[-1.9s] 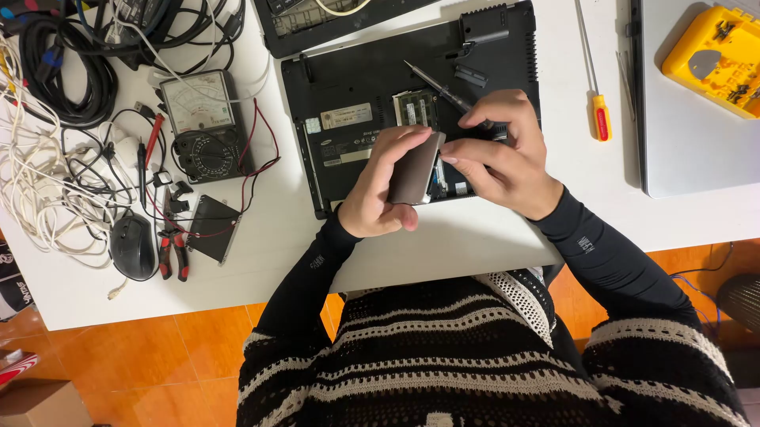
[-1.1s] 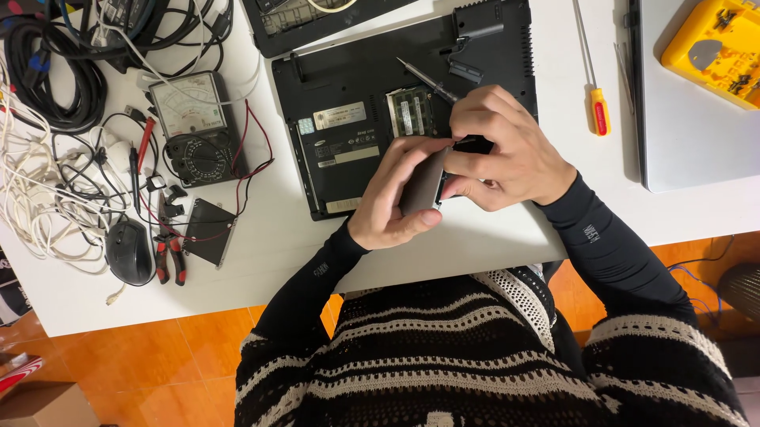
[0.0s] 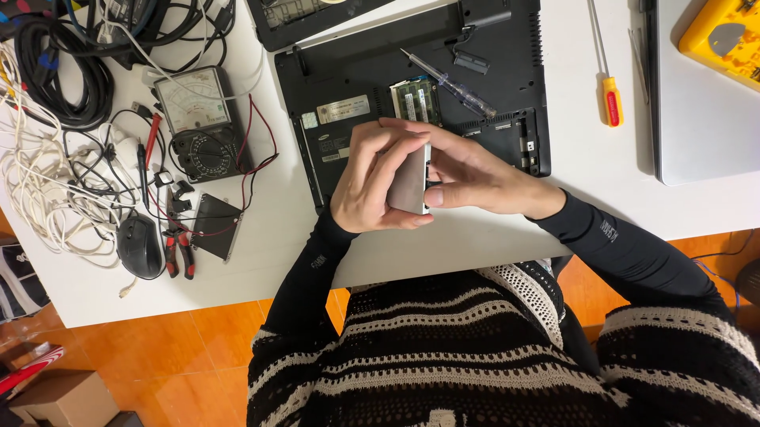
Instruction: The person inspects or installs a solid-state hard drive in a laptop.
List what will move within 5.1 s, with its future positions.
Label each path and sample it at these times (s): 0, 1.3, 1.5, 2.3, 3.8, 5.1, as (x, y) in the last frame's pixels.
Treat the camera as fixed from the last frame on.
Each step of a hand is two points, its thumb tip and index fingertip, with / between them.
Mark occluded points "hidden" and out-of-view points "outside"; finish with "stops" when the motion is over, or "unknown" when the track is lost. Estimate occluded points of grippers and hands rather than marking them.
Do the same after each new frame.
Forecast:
silver solid-state drive: (411, 180) (366, 129) (376, 123) (437, 128) (445, 138) (430, 125)
left hand: (437, 220)/(418, 135) (300, 126)/(352, 73) (315, 153)/(340, 68) (402, 131)/(410, 110) (412, 142)/(417, 124) (397, 137)/(404, 118)
right hand: (432, 200)/(400, 126) (406, 185)/(416, 94) (423, 171)/(417, 132) (478, 113)/(460, 90) (465, 104)/(457, 91) (475, 112)/(456, 103)

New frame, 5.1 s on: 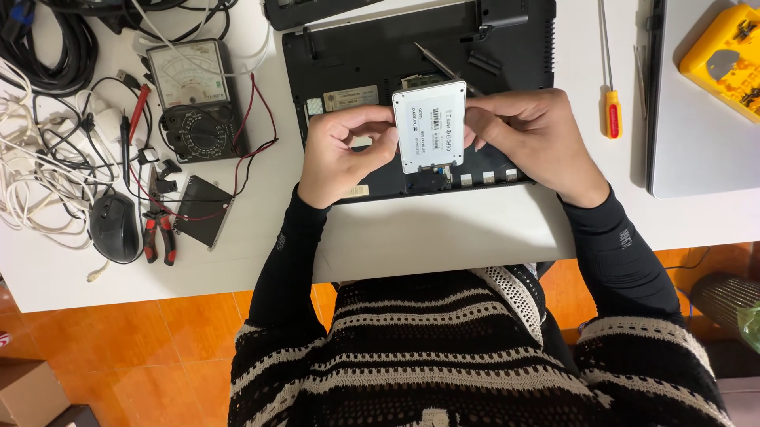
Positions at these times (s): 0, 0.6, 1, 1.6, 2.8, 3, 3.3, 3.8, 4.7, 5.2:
silver solid-state drive: (430, 126) (428, 129) (416, 128) (359, 108) (292, 122) (298, 118) (313, 118) (325, 111) (327, 106) (312, 107)
clear-handled tester screwdriver: (452, 75) (452, 75) (452, 75) (465, 74) (428, 34) (417, 69) (416, 69) (420, 51) (404, 38) (394, 31)
left hand: (396, 135)/(404, 116) (411, 129)/(414, 107) (390, 116)/(399, 99) (297, 87)/(364, 53) (123, 74)/(322, 12) (113, 60)/(326, 1) (138, 67)/outside (180, 101)/(355, 2) (233, 130)/(367, 26) (198, 149)/(347, 23)
right hand: (475, 116)/(457, 107) (465, 121)/(450, 119) (464, 118)/(449, 101) (445, 103)/(468, 57) (458, 61)/outside (445, 87)/(416, 30) (438, 58)/(412, 23) (436, 55)/(413, 11) (422, 45)/outside (414, 37)/outside

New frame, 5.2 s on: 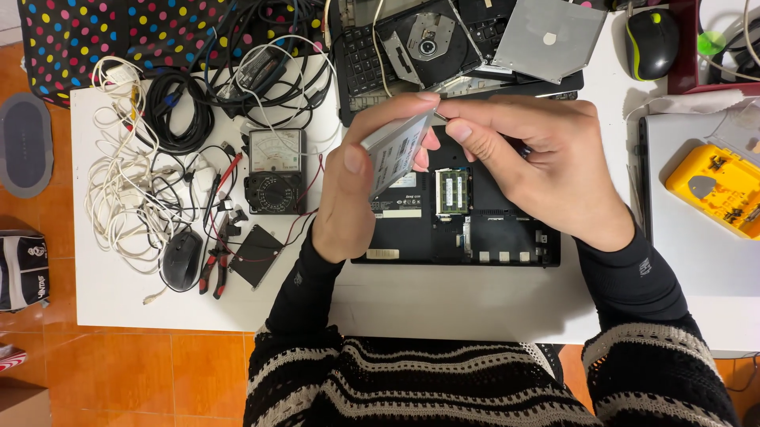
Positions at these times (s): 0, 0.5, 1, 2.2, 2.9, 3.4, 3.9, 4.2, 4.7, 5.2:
silver solid-state drive: (398, 149) (396, 148) (395, 156) (406, 156) (407, 140) (416, 141) (415, 134) (414, 123) (397, 113) (373, 127)
clear-handled tester screwdriver: (446, 121) (494, 97) (499, 156) (476, 136) (490, 142) (434, 172) (437, 179) (448, 186) (450, 200) (438, 205)
left hand: (345, 153)/(420, 115) (324, 135)/(415, 99) (317, 145)/(415, 106) (337, 148)/(433, 115) (351, 118)/(425, 80) (370, 146)/(429, 83) (377, 158)/(418, 78) (390, 165)/(428, 83) (392, 168)/(405, 90) (389, 174)/(373, 105)
right hand: (456, 127)/(445, 106) (487, 107)/(482, 63) (470, 146)/(453, 108) (475, 144)/(464, 93) (466, 150)/(466, 118) (436, 183)/(429, 147) (434, 186)/(429, 156) (443, 192)/(435, 165) (433, 193)/(428, 165) (420, 196)/(420, 172)

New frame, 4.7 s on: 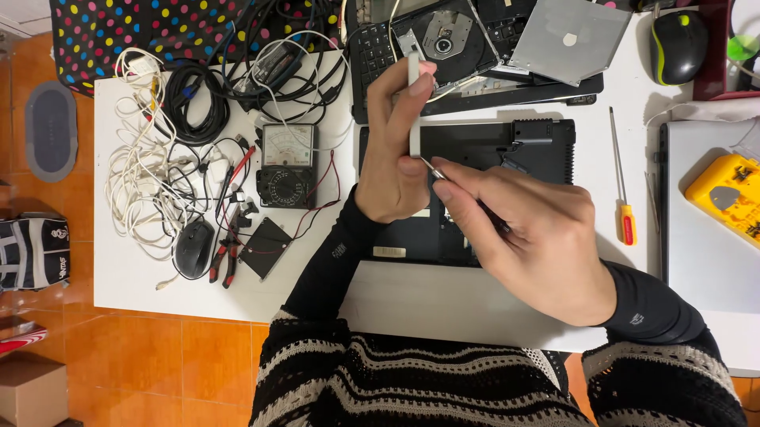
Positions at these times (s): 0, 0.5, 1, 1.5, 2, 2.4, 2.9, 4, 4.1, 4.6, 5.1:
silver solid-state drive: (414, 107) (390, 120) (390, 116) (395, 111) (400, 104) (398, 119) (421, 126) (390, 106) (381, 108) (371, 118) (372, 123)
clear-handled tester screwdriver: (465, 197) (453, 201) (448, 196) (448, 189) (450, 180) (489, 148) (458, 195) (480, 169) (466, 190) (441, 206) (420, 198)
left hand: (407, 163)/(424, 83) (404, 169)/(391, 98) (400, 166)/(394, 91) (404, 159)/(401, 83) (408, 157)/(403, 85) (364, 166)/(388, 92) (378, 168)/(412, 82) (331, 140)/(358, 54) (322, 148)/(342, 69) (326, 172)/(329, 86) (347, 187)/(354, 116)
right hand: (448, 189)/(444, 160) (434, 192)/(435, 167) (434, 188)/(433, 164) (436, 180)/(437, 158) (436, 174)/(437, 154) (474, 143)/(477, 122) (441, 194)/(440, 157) (463, 170)/(464, 146) (451, 192)/(445, 162) (435, 213)/(423, 185) (428, 213)/(417, 182)

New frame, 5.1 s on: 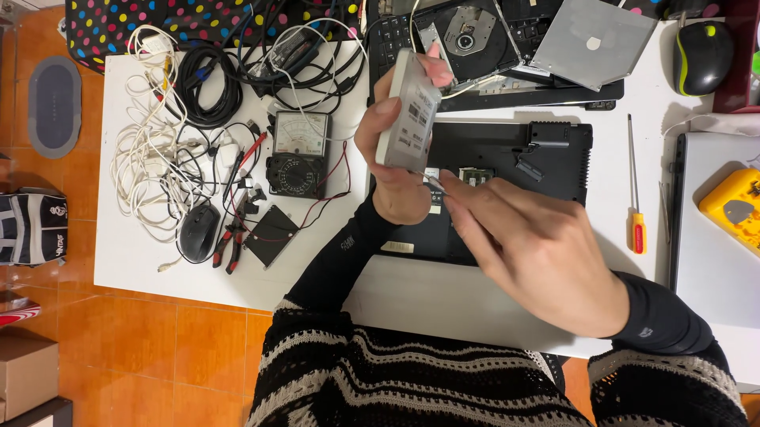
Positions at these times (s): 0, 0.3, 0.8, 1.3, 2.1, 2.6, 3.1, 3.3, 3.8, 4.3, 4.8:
silver solid-state drive: (410, 113) (391, 105) (392, 103) (393, 94) (398, 87) (446, 113) (459, 123) (465, 121) (466, 128) (450, 112) (453, 111)
clear-handled tester screwdriver: (451, 195) (432, 177) (435, 177) (437, 172) (536, 135) (552, 121) (565, 131) (566, 133) (552, 123) (533, 100) (527, 93)
left hand: (376, 178)/(393, 104) (372, 171)/(353, 89) (368, 166)/(358, 79) (368, 153)/(369, 62) (330, 86)/(382, 20) (369, 110)/(449, 59) (377, 106)/(470, 69) (390, 110)/(478, 72) (408, 118)/(489, 85) (387, 73)/(460, 72) (394, 91)/(461, 77)
right hand: (458, 211)/(450, 178) (450, 204)/(447, 171) (451, 201)/(448, 171) (452, 194)/(451, 170) (522, 132)/(520, 104) (545, 121)/(555, 92) (551, 121)/(559, 94) (550, 119)/(559, 98) (553, 125)/(554, 105) (554, 109)/(550, 92) (545, 102)/(543, 88)

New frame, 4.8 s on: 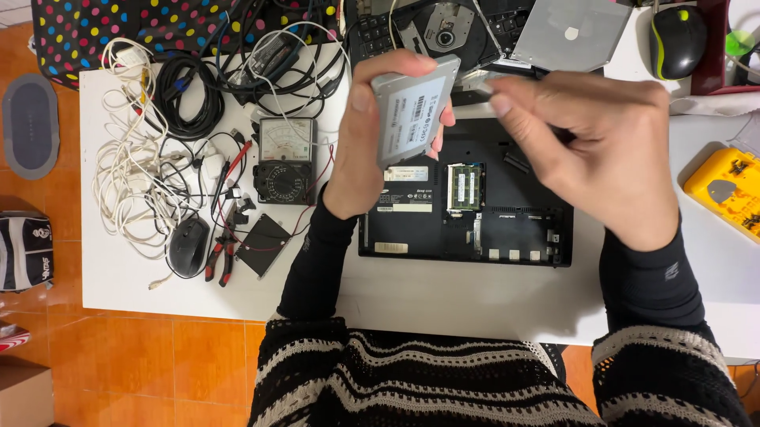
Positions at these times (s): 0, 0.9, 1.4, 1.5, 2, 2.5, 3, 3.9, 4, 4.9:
silver solid-state drive: (414, 111) (430, 130) (419, 94) (421, 97) (422, 108) (421, 106) (404, 124) (387, 104) (384, 104) (418, 110)
clear-handled tester screwdriver: (486, 89) (503, 77) (471, 168) (465, 174) (468, 185) (465, 188) (435, 190) (439, 176) (470, 177) (469, 197)
left hand: (352, 95)/(420, 77) (365, 110)/(437, 93) (359, 137)/(405, 36) (347, 139)/(418, 32) (360, 159)/(438, 52) (391, 177)/(417, 41) (422, 200)/(398, 66) (401, 166)/(365, 44) (397, 157)/(365, 45) (394, 170)/(389, 45)
right hand: (503, 96)/(500, 83) (487, 100)/(478, 87) (454, 177)/(448, 134) (450, 182)/(444, 143) (452, 186)/(446, 148) (457, 190)/(445, 156) (466, 212)/(443, 180) (451, 189)/(443, 154) (458, 181)/(452, 144) (452, 198)/(448, 167)

